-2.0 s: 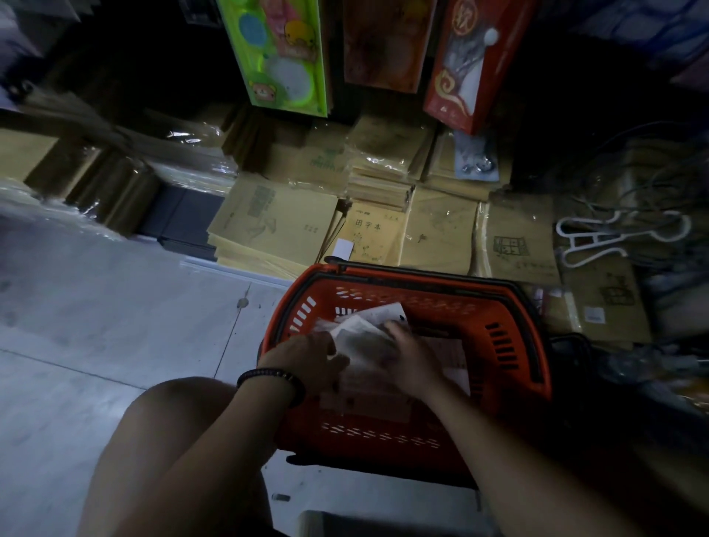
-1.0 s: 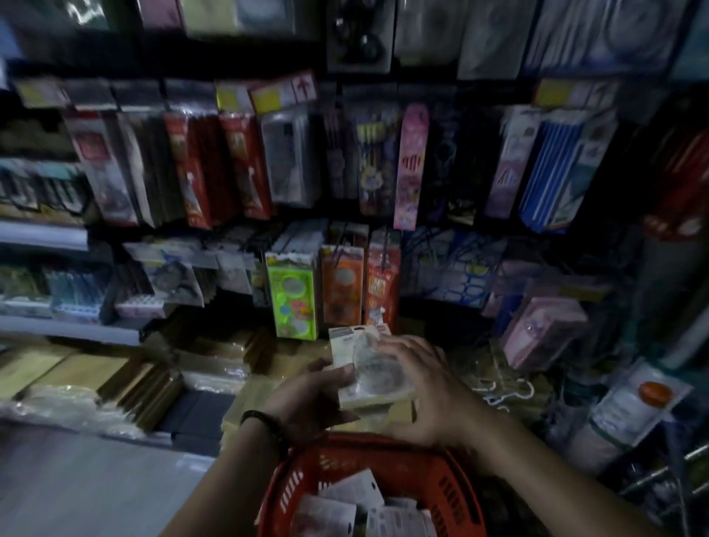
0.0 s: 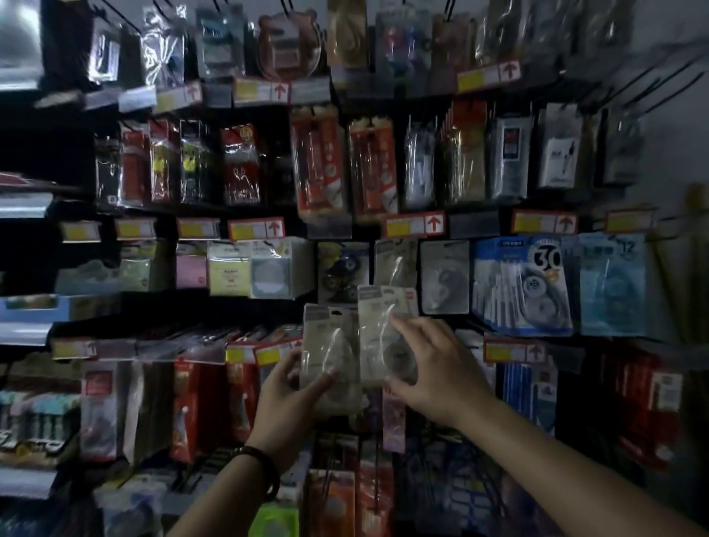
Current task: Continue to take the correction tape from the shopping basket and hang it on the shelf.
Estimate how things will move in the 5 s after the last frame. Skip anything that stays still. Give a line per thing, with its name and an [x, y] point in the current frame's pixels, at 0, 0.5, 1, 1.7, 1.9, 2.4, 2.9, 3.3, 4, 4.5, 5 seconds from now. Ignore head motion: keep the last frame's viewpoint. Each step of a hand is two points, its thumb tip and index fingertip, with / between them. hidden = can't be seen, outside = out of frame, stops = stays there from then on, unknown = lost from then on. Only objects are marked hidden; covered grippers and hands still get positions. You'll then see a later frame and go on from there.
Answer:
white correction tape pack: [389, 335] [401, 278] [398, 278] [402, 267] hidden hidden hidden hidden hidden hidden hidden
white correction tape pack: [331, 359] [334, 318] [340, 321] [369, 314] [394, 289] [399, 279] stops
left hand: [335, 374]/[327, 352] [334, 331]/[326, 313] [338, 331]/[329, 314] [367, 329]/[363, 314] [366, 338]/[354, 316] [371, 349]/[365, 330] [355, 424]/[356, 412] outside outside outside outside
right hand: [385, 374]/[392, 308] [403, 319]/[409, 266] [394, 309]/[398, 266] [374, 357]/[381, 297] [392, 332]/[400, 276] [399, 317]/[404, 265] [397, 335]/[402, 302] outside outside outside outside

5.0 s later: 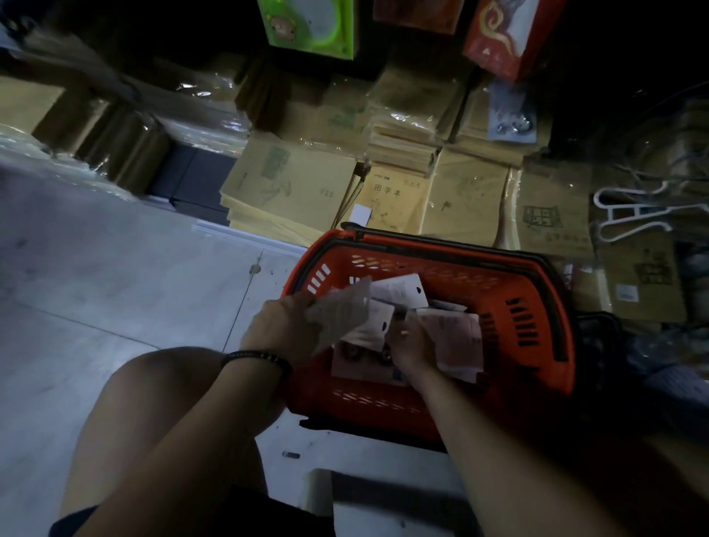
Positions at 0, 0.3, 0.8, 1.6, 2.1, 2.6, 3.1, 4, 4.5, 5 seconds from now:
white correction tape pack: [369, 324] [365, 322] [386, 319] [567, 333] hidden hidden hidden hidden hidden hidden
white correction tape pack: [338, 316] [336, 296] [341, 283] [429, 242] hidden hidden hidden hidden hidden hidden
left hand: [319, 321]/[315, 305] [318, 309]/[310, 300] [338, 310]/[319, 280] [465, 333]/[363, 220] unknown
right hand: [390, 326]/[388, 329] [375, 329]/[381, 329] [401, 312]/[403, 309] outside/[628, 289] unknown

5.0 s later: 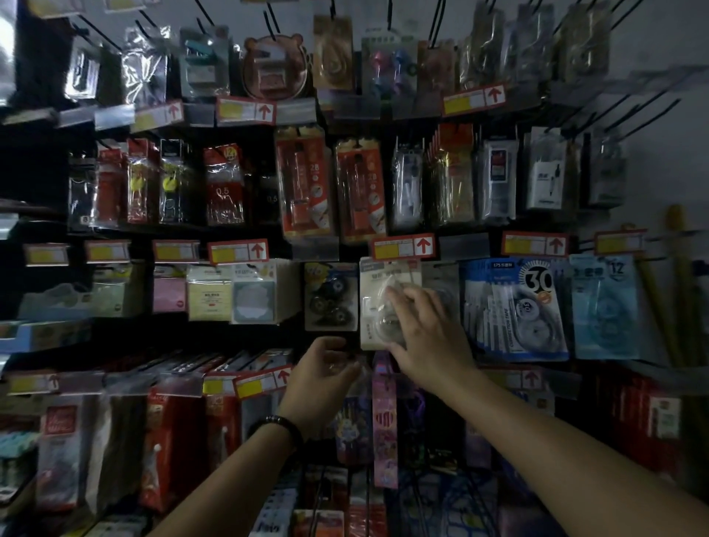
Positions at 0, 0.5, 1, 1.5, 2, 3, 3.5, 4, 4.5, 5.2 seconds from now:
left hand: [358, 361]/[343, 341] [356, 390]/[352, 383] outside outside outside outside outside outside outside outside
right hand: [386, 345]/[393, 288] [386, 347]/[391, 295] outside outside outside outside unknown

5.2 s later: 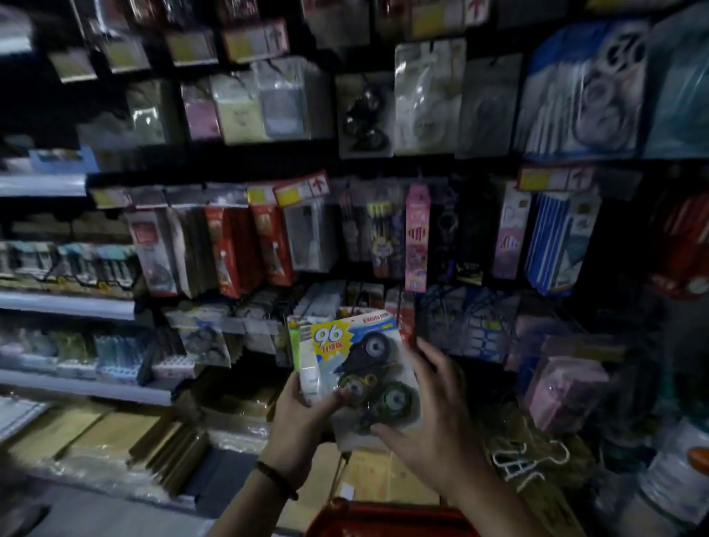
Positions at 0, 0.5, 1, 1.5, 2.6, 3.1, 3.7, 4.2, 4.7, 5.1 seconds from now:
white correction tape pack: [311, 365] [297, 241] [253, 161] [266, 147] [362, 130] [421, 88] [426, 86] [422, 100] stops
"96" correction tape three-pack: [366, 379] [353, 242] [346, 136] [348, 99] [352, 106] stops
left hand: [356, 395]/[335, 371] [326, 262]/[308, 243] [265, 179]/[252, 167] [281, 168]/[266, 156] [370, 153]/[360, 147] [385, 162]/[373, 147] [385, 179]/[380, 176] [366, 357]/[366, 351] outside outside
right hand: [373, 430]/[404, 343] [364, 290]/[347, 204] [348, 188]/[342, 124] [345, 150]/[339, 79] [371, 188]/[375, 119] [432, 157]/[427, 89] [435, 140]/[429, 83] [405, 303]/[409, 281] outside/[412, 532] outside

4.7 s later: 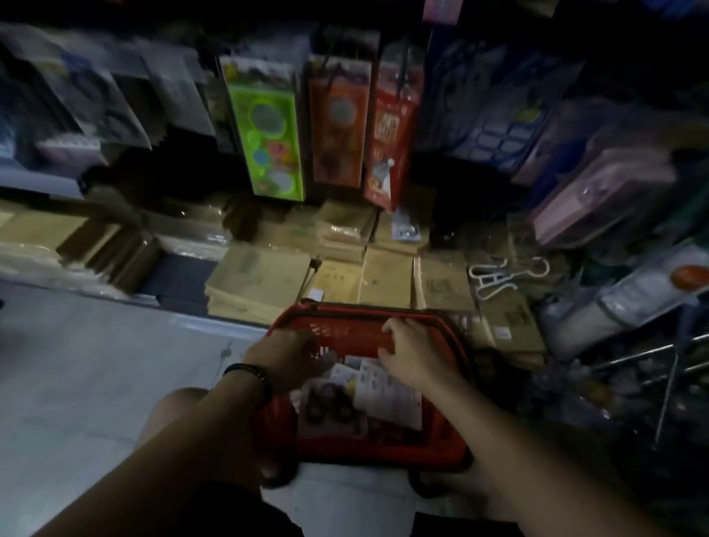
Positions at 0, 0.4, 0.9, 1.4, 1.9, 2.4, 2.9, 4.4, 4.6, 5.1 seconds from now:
"96" correction tape three-pack: [390, 395] [390, 395] [394, 390] [414, 382] [376, 350] [363, 276] [356, 95] hidden hidden hidden
"96" correction tape three-pack: [330, 406] [330, 406] [343, 391] [344, 390] [342, 405] [328, 293] [296, 128] hidden hidden hidden
left hand: [329, 356]/[314, 355] [335, 375]/[338, 353] [340, 379]/[346, 371] [344, 379]/[349, 375] [349, 364]/[354, 387] [333, 298]/[342, 289] [318, 109]/[304, 109] unknown
right hand: [380, 349]/[384, 332] [367, 403]/[373, 375] [372, 386]/[382, 382] [407, 386]/[404, 359] [388, 358]/[411, 331] [376, 320]/[407, 278] [381, 192]/outside unknown

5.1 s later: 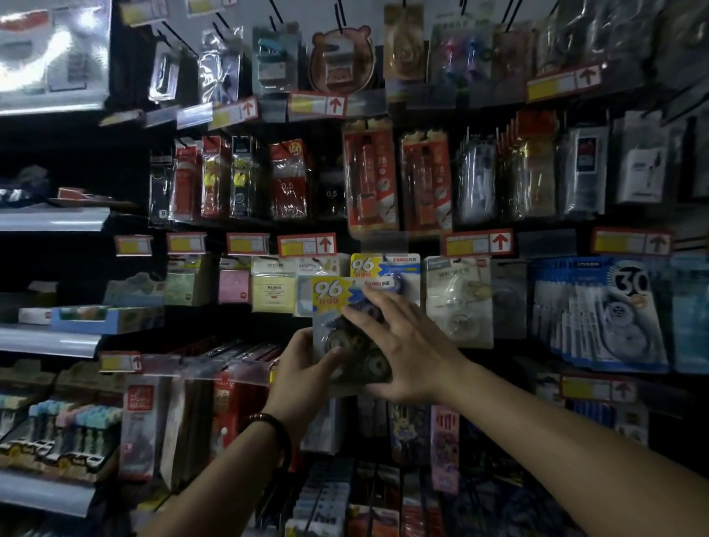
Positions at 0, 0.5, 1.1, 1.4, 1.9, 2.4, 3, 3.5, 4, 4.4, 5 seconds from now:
"96" correction tape three-pack: [357, 334] [377, 305] [381, 299] [380, 300] [384, 301] hidden hidden hidden hidden hidden hidden
left hand: [341, 350]/[335, 335] [349, 352]/[322, 325] [350, 365]/[321, 337] [359, 372]/[331, 341] [362, 446]/[359, 415] outside outside outside outside outside outside
right hand: [356, 385]/[348, 301] [376, 353]/[368, 280] [378, 342]/[372, 274] [374, 340]/[373, 272] [385, 372]/[382, 328] outside outside outside outside outside outside

